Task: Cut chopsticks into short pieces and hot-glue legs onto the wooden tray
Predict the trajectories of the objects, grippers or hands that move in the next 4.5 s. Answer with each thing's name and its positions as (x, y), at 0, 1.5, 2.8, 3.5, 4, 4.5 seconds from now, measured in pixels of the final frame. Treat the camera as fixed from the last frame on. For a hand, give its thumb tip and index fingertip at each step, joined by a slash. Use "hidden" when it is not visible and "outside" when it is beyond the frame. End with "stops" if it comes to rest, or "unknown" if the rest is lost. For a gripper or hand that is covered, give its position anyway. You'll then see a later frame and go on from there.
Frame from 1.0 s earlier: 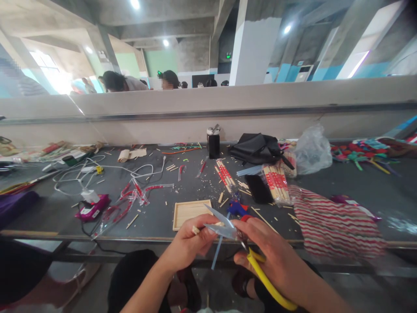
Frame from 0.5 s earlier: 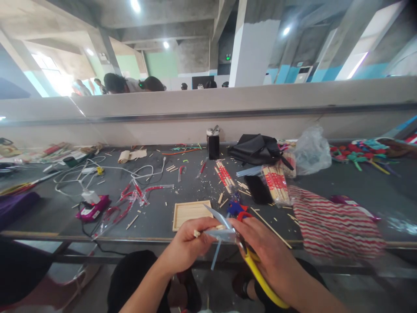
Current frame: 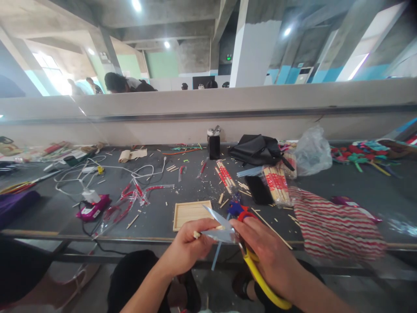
scissors with yellow and red handles: (241, 243) (253, 222) (248, 216) (241, 225) (245, 227) (244, 240)
bunch of short chopstick pieces: (208, 231) (214, 226) (220, 232) (213, 215) (211, 216) (206, 224)
left hand: (217, 235)/(224, 238) (223, 224)/(225, 223) (233, 237)/(237, 248) (219, 213)/(228, 214) (219, 215)/(227, 216) (215, 223)/(217, 223)
right hand: (250, 245)/(228, 225) (230, 222)/(235, 203) (234, 225)/(228, 207) (225, 226)/(232, 203) (228, 234)/(231, 211) (231, 247)/(230, 221)

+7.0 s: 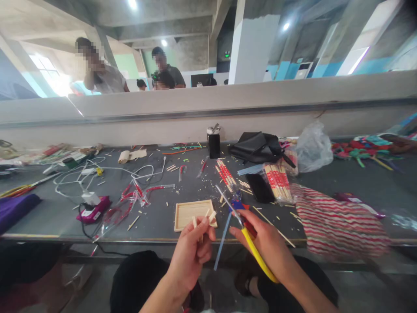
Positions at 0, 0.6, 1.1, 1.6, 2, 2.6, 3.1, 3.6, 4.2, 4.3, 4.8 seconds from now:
scissors with yellow and red handles: (242, 226) (236, 211) (240, 203) (241, 199) (242, 201) (248, 205) (252, 211) (241, 211) (243, 205) (244, 205) (246, 220)
bunch of short chopstick pieces: (205, 218) (215, 225) (218, 226) (217, 227) (221, 228) (220, 246) (208, 293) (224, 233) (225, 221) (225, 221) (217, 212)
pair of short chopstick pieces: hidden hidden hidden (231, 218) (234, 224) (237, 230) (240, 237) (234, 237) (236, 235) (235, 234) (227, 220)
left hand: (208, 220)/(210, 227) (221, 225)/(224, 235) (222, 222)/(230, 227) (230, 224)/(241, 230) (236, 229)/(243, 244) (229, 260)/(227, 242) (217, 285)/(220, 274) (235, 234)/(242, 241) (238, 224)/(242, 232) (238, 223)/(241, 231) (230, 214)/(233, 218)
right hand: (234, 230)/(234, 216) (226, 216)/(230, 205) (229, 211)/(235, 198) (230, 208)/(234, 195) (231, 211)/(234, 196) (236, 212)/(240, 199) (239, 218)/(243, 204) (230, 223)/(233, 202) (231, 217)/(235, 197) (232, 215)/(237, 196) (235, 235)/(245, 206)

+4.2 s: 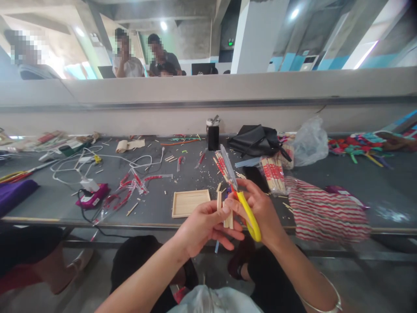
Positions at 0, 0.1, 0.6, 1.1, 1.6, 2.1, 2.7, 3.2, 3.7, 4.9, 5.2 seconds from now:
scissors with yellow and red handles: (238, 192) (240, 192) (241, 206) (243, 198) (259, 205) (252, 222) (253, 221) (254, 221) (263, 214) (265, 198) (267, 200)
bunch of short chopstick pieces: (220, 206) (220, 206) (214, 198) (223, 208) (216, 202) (214, 200) (215, 200) (214, 203) (213, 203) (218, 205) (218, 203)
pair of short chopstick pieces: (230, 218) (229, 218) (223, 205) (234, 215) (245, 223) (233, 234) (233, 231) (233, 231) (242, 227) (248, 213) (249, 214)
left hand: (232, 208)/(236, 216) (232, 207)/(235, 215) (225, 199)/(228, 204) (234, 207)/(242, 213) (224, 200)/(228, 207) (221, 198)/(227, 201) (222, 198)/(228, 203) (223, 199)/(228, 204) (221, 201)/(227, 207) (227, 204)/(232, 211) (226, 203)/(231, 208)
right hand: (227, 202)/(231, 185) (227, 201)/(233, 184) (229, 219)/(240, 193) (232, 203)/(237, 188) (243, 211)/(250, 194) (235, 223)/(242, 208) (234, 221)/(244, 206) (236, 222)/(246, 207) (244, 216)/(254, 199) (247, 204)/(256, 185) (248, 208)/(259, 187)

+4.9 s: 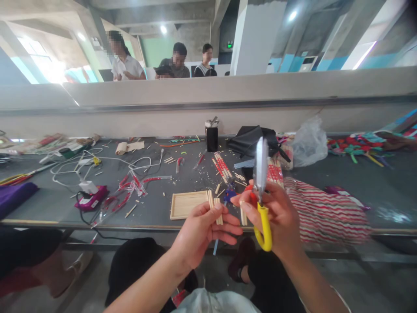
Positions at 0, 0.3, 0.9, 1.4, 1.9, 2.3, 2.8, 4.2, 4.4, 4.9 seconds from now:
scissors with yellow and red handles: (261, 199) (262, 201) (234, 194) (227, 195) (210, 192) (225, 213) (231, 239) (233, 236) (248, 214) (254, 213)
bunch of short chopstick pieces: (214, 207) (214, 205) (202, 201) (203, 203) (191, 204) (189, 200) (193, 207) (192, 214) (182, 205) (200, 203)
pair of short chopstick pieces: (244, 214) (245, 215) (227, 212) (221, 209) hidden hidden hidden hidden hidden hidden
left hand: (223, 206)/(229, 212) (223, 204)/(228, 210) (210, 203)/(215, 206) (209, 200)/(214, 206) (198, 203)/(198, 205) (198, 201)/(195, 208) (209, 211)/(201, 215) (200, 211)/(196, 218) (189, 202)/(188, 211) (204, 204)/(200, 206)
right hand: (243, 205)/(252, 186) (244, 209)/(255, 188) (224, 201)/(228, 188) (220, 198)/(224, 186) (210, 195)/(208, 187) (215, 215)/(218, 200) (223, 248)/(221, 224) (225, 229)/(222, 223) (236, 213)/(237, 206) (246, 214)/(248, 207)

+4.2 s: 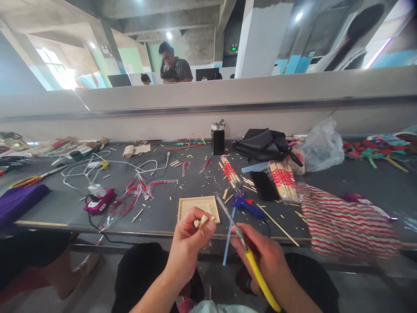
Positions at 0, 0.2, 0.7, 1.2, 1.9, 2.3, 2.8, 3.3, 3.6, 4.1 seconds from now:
scissors with yellow and red handles: (246, 248) (262, 224) (266, 222) (244, 209) (248, 202) (251, 203) (265, 207) (277, 213) (269, 226) (262, 222)
bunch of short chopstick pieces: (202, 223) (191, 211) (208, 209) (219, 207) (226, 212) (228, 214) (241, 222) (231, 208) (231, 208) (235, 213)
left hand: (211, 220)/(207, 227) (197, 208)/(197, 218) (212, 209)/(207, 212) (232, 213)/(221, 218) (200, 207)/(204, 205) (215, 204)/(220, 213) (240, 217)/(255, 234) (235, 213)/(240, 218) (235, 210)/(239, 213) (238, 213)/(246, 217)
right hand: (237, 240)/(233, 232) (248, 222)/(248, 214) (258, 222)/(259, 215) (229, 208)/(233, 196) (233, 202)/(237, 189) (236, 203)/(239, 188) (245, 208)/(248, 192) (251, 215)/(259, 195) (244, 222)/(253, 204) (244, 219)/(246, 204)

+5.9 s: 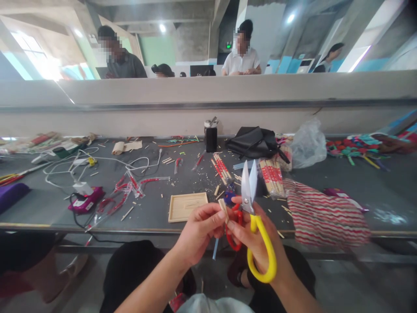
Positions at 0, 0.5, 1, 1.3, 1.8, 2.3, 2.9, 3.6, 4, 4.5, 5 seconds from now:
scissors with yellow and red handles: (250, 217) (251, 218) (251, 220) (255, 222) (252, 226) (258, 221) (245, 224) (262, 227) (256, 240) (255, 243) (257, 244)
bunch of short chopstick pieces: (224, 210) (222, 209) (222, 209) (224, 210) (224, 211) (227, 215) (231, 219) (222, 214) (220, 225) (225, 228) (227, 233)
left hand: (228, 214)/(230, 218) (225, 209)/(227, 215) (222, 207)/(230, 213) (224, 210)/(233, 217) (227, 212)/(233, 224) (228, 216)/(236, 228) (234, 221)/(231, 232) (227, 221)/(224, 234) (221, 232)/(218, 246) (222, 237)/(220, 251) (217, 245)/(229, 245)

